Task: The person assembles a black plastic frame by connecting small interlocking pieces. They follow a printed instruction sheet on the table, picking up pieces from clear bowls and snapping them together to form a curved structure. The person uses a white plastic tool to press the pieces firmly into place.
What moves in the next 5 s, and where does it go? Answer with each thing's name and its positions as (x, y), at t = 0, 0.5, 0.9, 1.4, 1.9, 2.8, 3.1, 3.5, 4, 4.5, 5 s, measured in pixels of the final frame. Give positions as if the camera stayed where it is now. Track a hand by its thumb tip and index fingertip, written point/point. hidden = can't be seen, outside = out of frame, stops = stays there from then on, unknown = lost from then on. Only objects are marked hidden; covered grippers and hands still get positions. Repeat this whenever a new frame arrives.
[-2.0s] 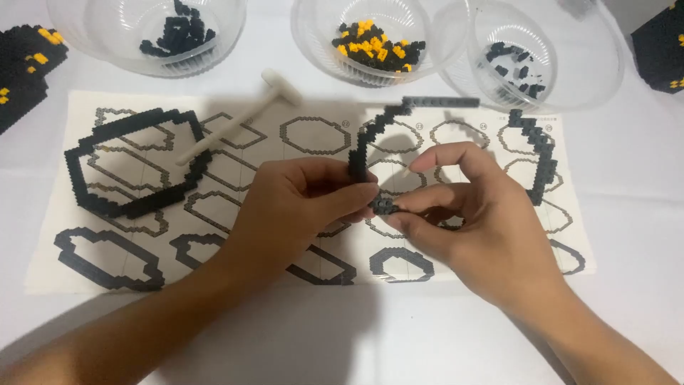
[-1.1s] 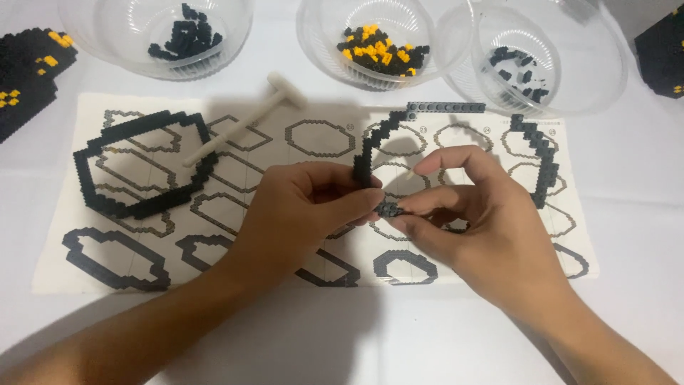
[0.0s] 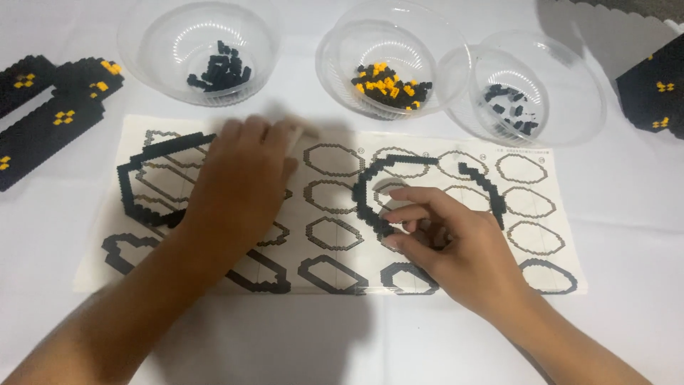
small white plastic mallet: (294, 133) (380, 208) (379, 217) (380, 204) (385, 211) (383, 211) (384, 211) (385, 212) stops
left hand: (293, 161)/(285, 135) (366, 213)/(382, 202) (357, 224)/(375, 211) (376, 216)/(390, 194) (372, 216)/(383, 202) (369, 219)/(384, 201) (370, 219)/(385, 202) (370, 219)/(387, 203) stops
right hand: (391, 241)/(390, 202) (389, 244)/(390, 198) (390, 245)/(389, 193) (390, 244)/(393, 195) (388, 245)/(394, 175) (393, 245)/(402, 181) (392, 243)/(402, 181) (391, 241)/(400, 177) stops

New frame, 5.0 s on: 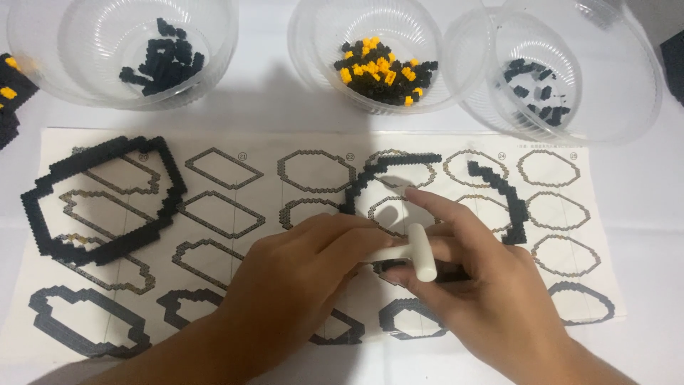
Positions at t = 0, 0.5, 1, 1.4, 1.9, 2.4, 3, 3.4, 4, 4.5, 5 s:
open black brick ring frame: (390, 265) (384, 265) (384, 267) (379, 269) (382, 267) (384, 268) (384, 274) (386, 271) (385, 273) (380, 270) (395, 235)
small white plastic mallet: (386, 253) (377, 240) (378, 237) (379, 254) (368, 256) (380, 258) (367, 260) (360, 236) (295, 162) (295, 162) (286, 166)
left hand: (361, 254)/(390, 239) (367, 254)/(375, 237) (404, 250)/(383, 256) (359, 274)/(372, 257) (344, 271)/(361, 252) (362, 278)/(375, 261) (344, 275)/(365, 263) (346, 257)/(353, 241) (324, 221)/(325, 183) (351, 266)/(363, 226) (297, 207)/(317, 189)
right hand: (393, 278)/(403, 190) (389, 282)/(399, 188) (385, 282)/(401, 184) (388, 281)/(398, 193) (386, 280)/(396, 191) (385, 284)/(400, 190) (386, 293)/(390, 194) (387, 292)/(391, 196) (396, 292)/(418, 200) (391, 298)/(427, 215) (407, 253)/(407, 237)

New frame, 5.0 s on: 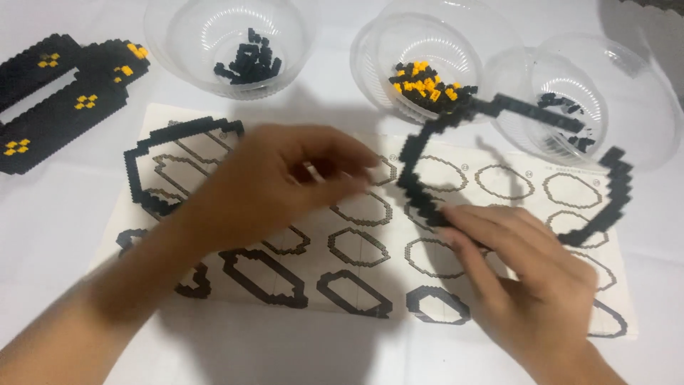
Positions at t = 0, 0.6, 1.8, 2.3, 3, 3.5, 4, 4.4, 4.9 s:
open black brick ring frame: (436, 217) (437, 216) (427, 232) (427, 231) (432, 232) (439, 234) (441, 238) (444, 231) (460, 212)
small white plastic mallet: (345, 154) (335, 159) (308, 173) stops
left hand: (360, 181)/(378, 169) (317, 186)/(330, 185) (397, 220)/(407, 212) (413, 212)/(420, 205) (422, 221)/(426, 204) (434, 223)/(436, 213) (437, 228)/(440, 204) (442, 223)/(442, 203) (436, 201)/(428, 184)
right hand: (444, 234)/(447, 218) (455, 233)/(450, 223) (446, 251)/(463, 202) (452, 252)/(471, 203) (455, 251)/(469, 186) (461, 246)/(462, 188) (462, 250)/(469, 211) (465, 243)/(472, 203) (451, 244)/(426, 241)

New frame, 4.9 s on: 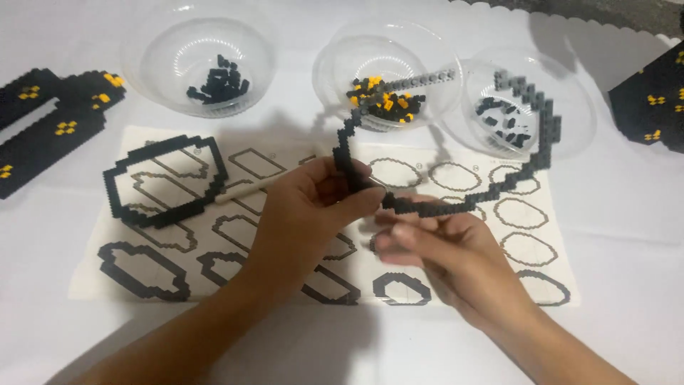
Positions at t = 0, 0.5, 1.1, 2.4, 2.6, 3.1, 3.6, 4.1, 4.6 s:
open black brick ring frame: (401, 204) (406, 210) (399, 212) (401, 218) (401, 217) (388, 213) (379, 217) (375, 215) (373, 213)
left hand: (378, 195)/(371, 182) (382, 200)/(377, 187) (381, 203)/(377, 187) (378, 204)/(371, 187) (379, 208)/(370, 190) (368, 209)/(357, 197) (353, 209)/(344, 190) (347, 203)/(338, 186) (345, 201)/(339, 173)
right hand: (396, 233)/(377, 233) (440, 208)/(405, 210) (424, 215)/(402, 232) (455, 193)/(400, 213) (444, 203)/(398, 212) (417, 216)/(396, 211) (413, 231)/(407, 202) (414, 230)/(396, 203) (421, 226)/(399, 213)

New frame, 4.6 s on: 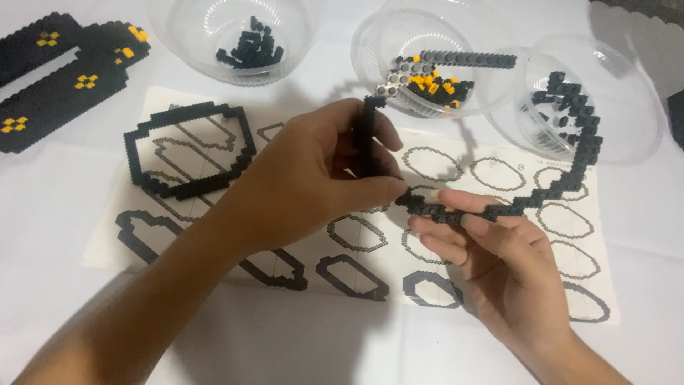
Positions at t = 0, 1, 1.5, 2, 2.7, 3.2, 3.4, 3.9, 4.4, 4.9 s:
open black brick ring frame: (420, 206) (417, 205) (416, 205) (416, 205) (414, 206) (416, 206) (420, 206) (429, 208) (424, 215) (425, 221)
left hand: (398, 191)/(393, 159) (396, 188)/(390, 158) (392, 186)/(387, 155) (391, 183)/(385, 153) (389, 187)/(385, 156) (389, 187)/(387, 158) (400, 185)/(390, 156) (405, 196)/(405, 156) (418, 205)/(409, 166) (424, 212)/(408, 175)
right hand: (467, 225)/(443, 208) (468, 224)/(442, 210) (506, 212)/(447, 197) (496, 216)/(446, 196) (483, 217)/(440, 200) (463, 225)/(438, 200) (459, 227)/(445, 198) (458, 226)/(447, 200) (441, 229)/(434, 195) (444, 238)/(441, 195)

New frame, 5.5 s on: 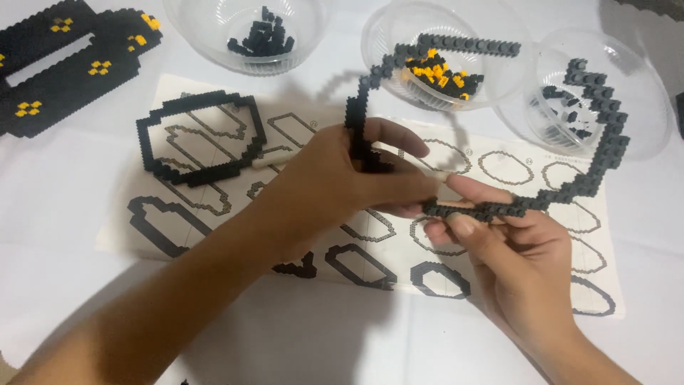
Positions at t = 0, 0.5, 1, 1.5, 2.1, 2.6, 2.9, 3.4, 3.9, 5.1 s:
open black brick ring frame: (434, 207) (434, 208) (441, 204) (434, 193) (440, 186) (436, 190) (431, 202) (406, 247) (400, 250) (413, 239)
left hand: (437, 188)/(427, 161) (438, 193)/(430, 173) (420, 206)/(424, 154) (416, 191)/(416, 126) (426, 184)/(411, 121) (422, 194)/(401, 146) (422, 208)/(401, 166) (412, 101)/(402, 49) (460, 51)/(462, 67) (432, 37)/(475, 42)
right hand: (457, 227)/(453, 185) (459, 226)/(454, 187) (463, 219)/(467, 185) (484, 213)/(476, 181) (477, 212)/(471, 185) (470, 214)/(466, 183) (475, 220)/(468, 179) (535, 233)/(530, 209) (520, 226)/(523, 196) (539, 223)/(540, 195)

